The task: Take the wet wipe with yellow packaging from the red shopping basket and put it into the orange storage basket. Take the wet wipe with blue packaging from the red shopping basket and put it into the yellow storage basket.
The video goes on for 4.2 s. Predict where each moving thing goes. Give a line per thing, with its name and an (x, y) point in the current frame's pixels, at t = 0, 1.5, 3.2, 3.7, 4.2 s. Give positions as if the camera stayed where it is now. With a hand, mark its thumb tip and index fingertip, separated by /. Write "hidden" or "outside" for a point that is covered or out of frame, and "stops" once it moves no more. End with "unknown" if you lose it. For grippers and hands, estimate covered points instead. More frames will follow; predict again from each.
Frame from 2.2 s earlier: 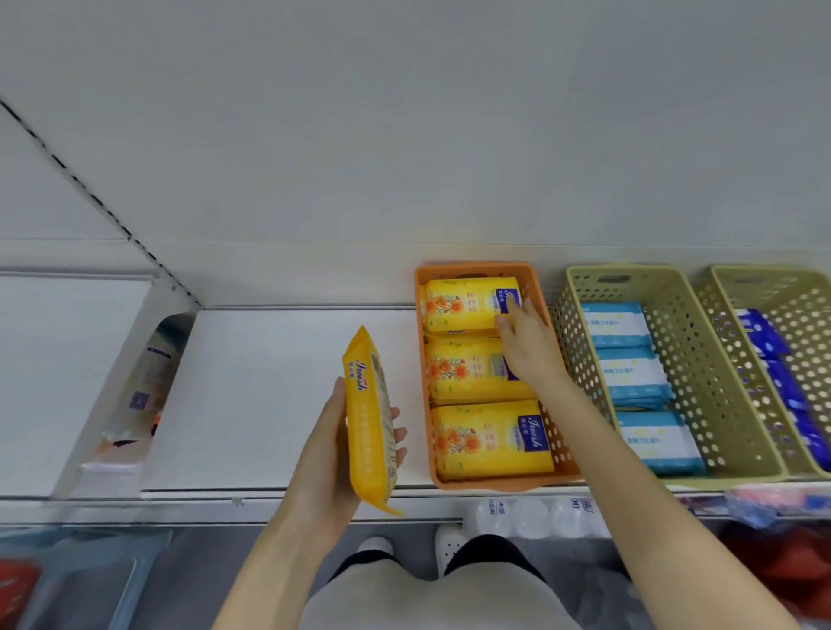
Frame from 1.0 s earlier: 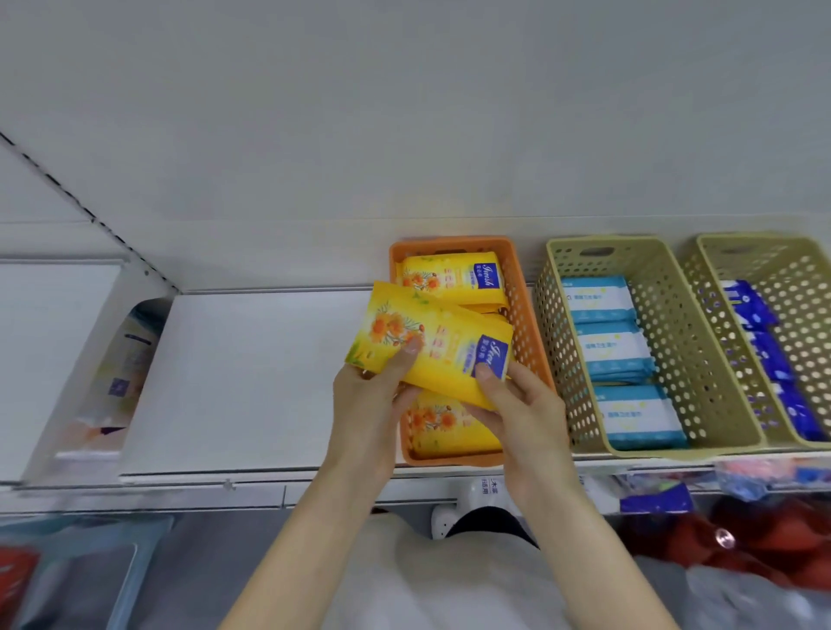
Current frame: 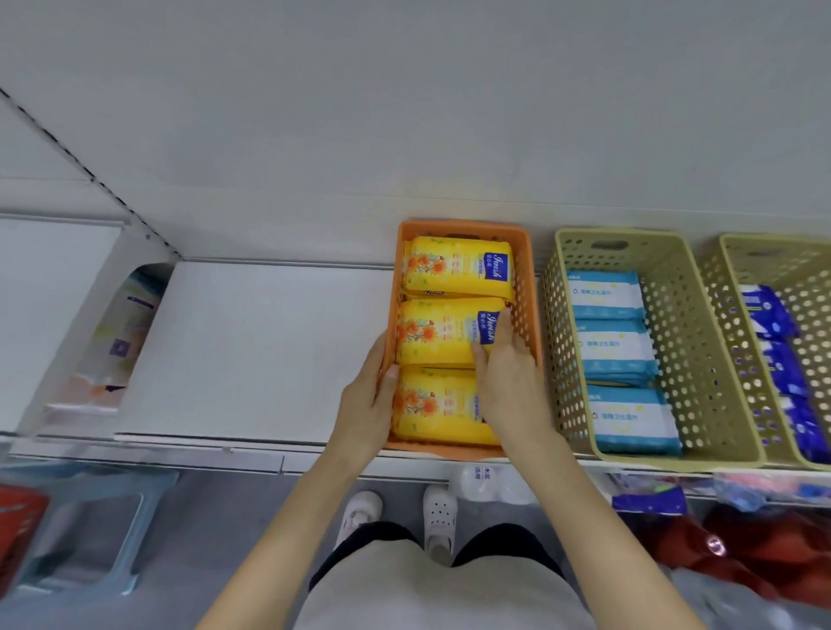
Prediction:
left hand: (393, 361)/(395, 328) outside outside outside outside
right hand: (477, 337)/(509, 300) outside outside unknown

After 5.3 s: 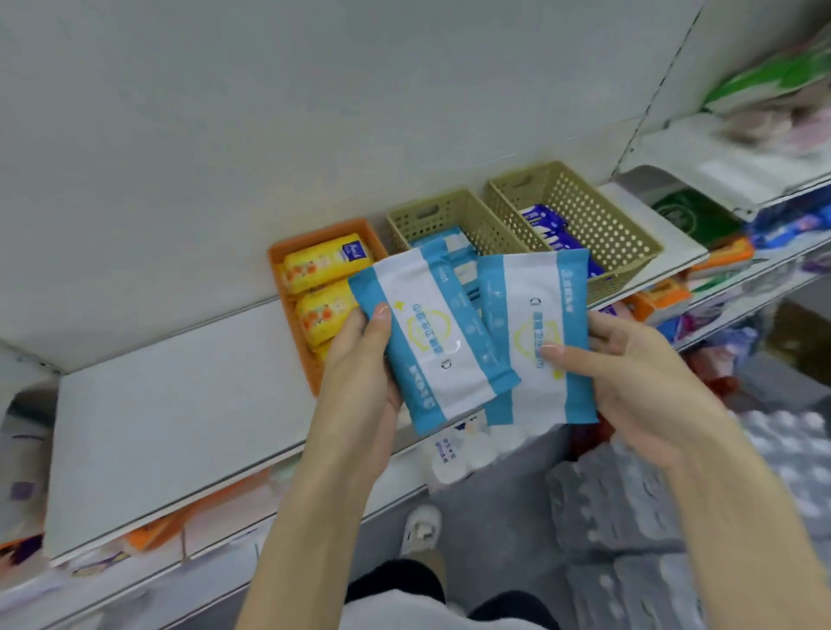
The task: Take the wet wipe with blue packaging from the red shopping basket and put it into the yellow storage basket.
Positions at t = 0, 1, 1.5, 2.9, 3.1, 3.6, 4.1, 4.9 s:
blue and white wet wipe pack: (539, 338) (643, 202) (505, 229) (438, 238) stops
blue and white wet wipe pack: (432, 335) (525, 180) (486, 196) (433, 225) (453, 237) (461, 254) (458, 274) hidden
left hand: (390, 303)/(407, 279) (497, 207)/(488, 205) (417, 267)/(411, 261) (399, 249)/(400, 250) (413, 239)/(416, 241) (438, 258)/(426, 252) (441, 262)/(419, 258) outside
right hand: (543, 354)/(527, 317) (652, 209)/(649, 202) (508, 224)/(508, 207) (452, 221)/(436, 223) (467, 250)/(455, 241) (478, 267)/(474, 262) (476, 267)/(488, 250) (398, 594)/(347, 567)

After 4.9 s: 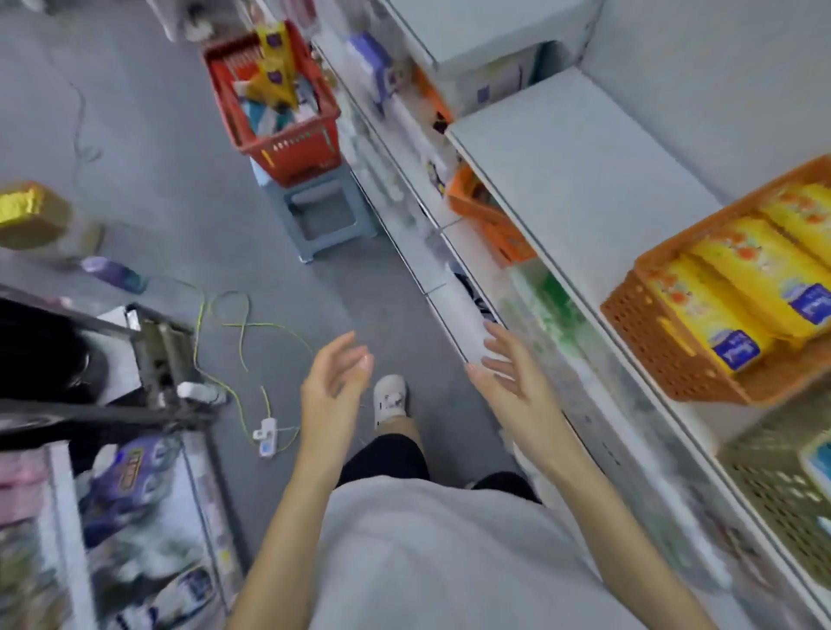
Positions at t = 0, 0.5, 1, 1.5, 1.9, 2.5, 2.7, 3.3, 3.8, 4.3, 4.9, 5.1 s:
blue and white wet wipe pack: hidden hidden (291, 152) (291, 152) (292, 153) (279, 59) outside outside outside (823, 329) outside outside
blue and white wet wipe pack: hidden hidden hidden hidden (276, 156) (240, 54) outside outside outside (673, 256) outside (811, 339)
left hand: (365, 361)/(361, 336) (187, 214)/(180, 198) (209, 133)/(202, 132) (262, 115)/(256, 124) (278, 152)/(274, 161) (239, 54)/(237, 55) outside outside outside (693, 298)/(742, 286) outside (811, 385)/outside
right hand: (469, 366)/(481, 320) (258, 153)/(265, 124) (257, 71)/(262, 64) (297, 117)/(306, 121) (294, 156)/(303, 157) (286, 64)/(279, 69) outside outside (387, 17)/outside (773, 337)/outside outside outside

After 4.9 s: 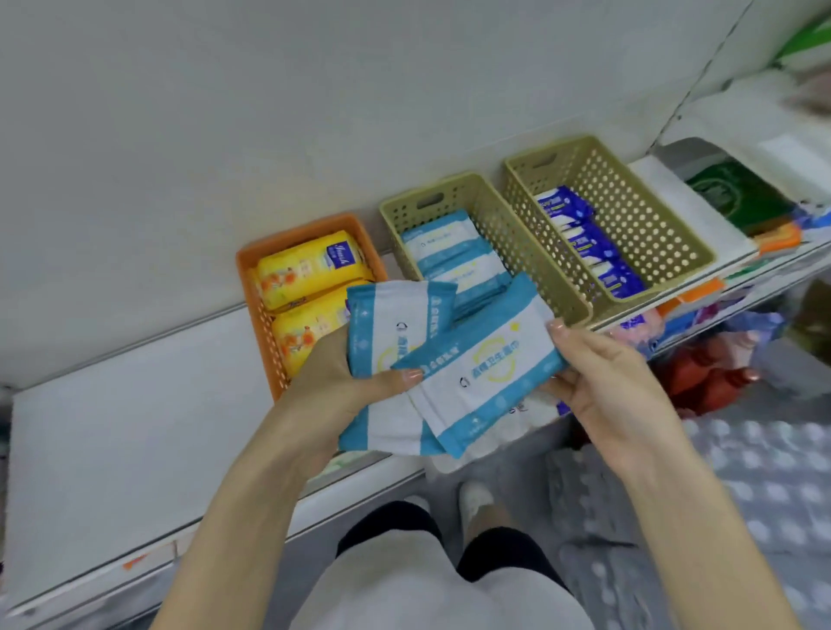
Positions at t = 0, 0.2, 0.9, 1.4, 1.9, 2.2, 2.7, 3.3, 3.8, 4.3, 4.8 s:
blue and white wet wipe pack: (483, 365) (476, 370) (525, 290) (506, 314) (495, 333) (499, 327) stops
blue and white wet wipe pack: (396, 364) (396, 381) (447, 309) (394, 326) (402, 327) (433, 291) (468, 247) (437, 232) (441, 232) hidden hidden
left hand: (427, 383)/(418, 333) (435, 404)/(418, 351) (468, 301)/(458, 279) (373, 296)/(382, 288) (378, 306)/(380, 297) (410, 288)/(400, 276) (436, 253)/(435, 253) (438, 272)/(434, 257) (382, 302)/(387, 287) outside outside
right hand: (548, 327)/(527, 340) (523, 339)/(513, 354) (534, 268)/(505, 242) (504, 298)/(501, 287) (495, 315)/(487, 304) (485, 247)/(469, 253) (483, 252)/(469, 250) (448, 227)/(461, 221) (443, 226)/(445, 196) outside outside

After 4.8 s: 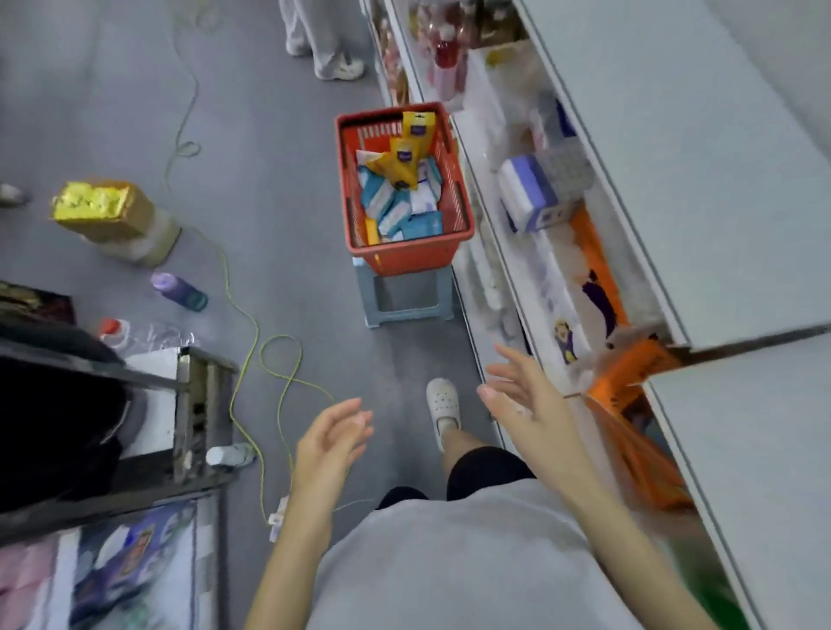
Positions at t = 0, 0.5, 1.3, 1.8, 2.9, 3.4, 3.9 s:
blue and white wet wipe pack: hidden (396, 157) (414, 260) (413, 252) (563, 76) outside hidden
blue and white wet wipe pack: hidden (398, 133) (415, 217) (421, 220) (496, 88) outside hidden
left hand: (373, 416)/(370, 403) (344, 206)/(344, 190) (400, 222)/(402, 230) (420, 214)/(415, 220) (497, 63)/(529, 54) outside unknown
right hand: (480, 388)/(489, 343) (426, 150)/(428, 132) (415, 249)/(433, 241) (413, 243)/(419, 240) (567, 95)/(575, 105) unknown

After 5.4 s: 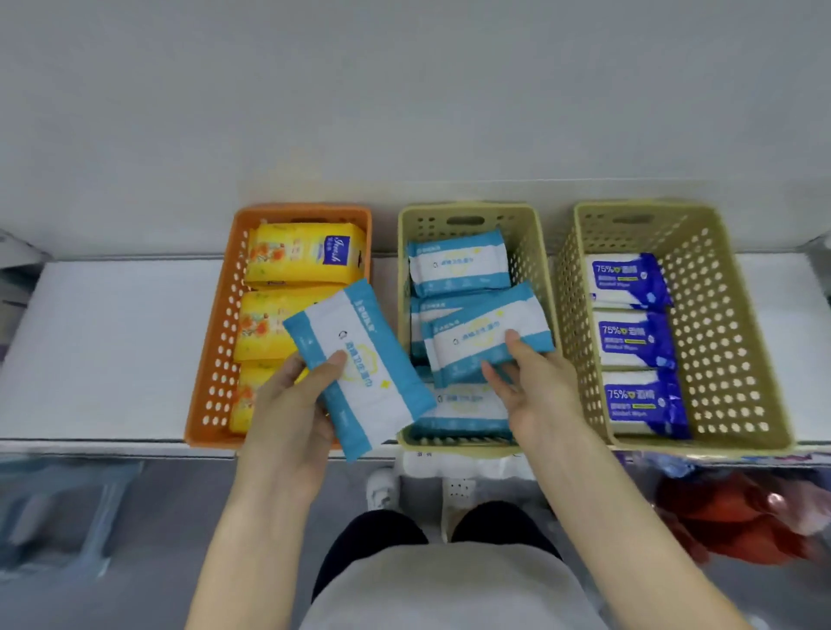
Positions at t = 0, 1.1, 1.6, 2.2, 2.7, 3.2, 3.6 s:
blue and white wet wipe pack: (488, 335) (458, 319) (461, 324) (461, 324) (461, 324) hidden hidden
blue and white wet wipe pack: (360, 368) (361, 346) (486, 348) (468, 403) (405, 441) hidden hidden
left hand: (344, 354)/(345, 336) (339, 319)/(347, 308) (375, 344)/(379, 322) (422, 390)/(405, 352) (225, 463)/(230, 435) outside outside
right hand: (503, 332)/(506, 330) (461, 325)/(463, 311) (497, 348)/(487, 306) (467, 378)/(442, 350) (359, 391)/(345, 349) outside outside

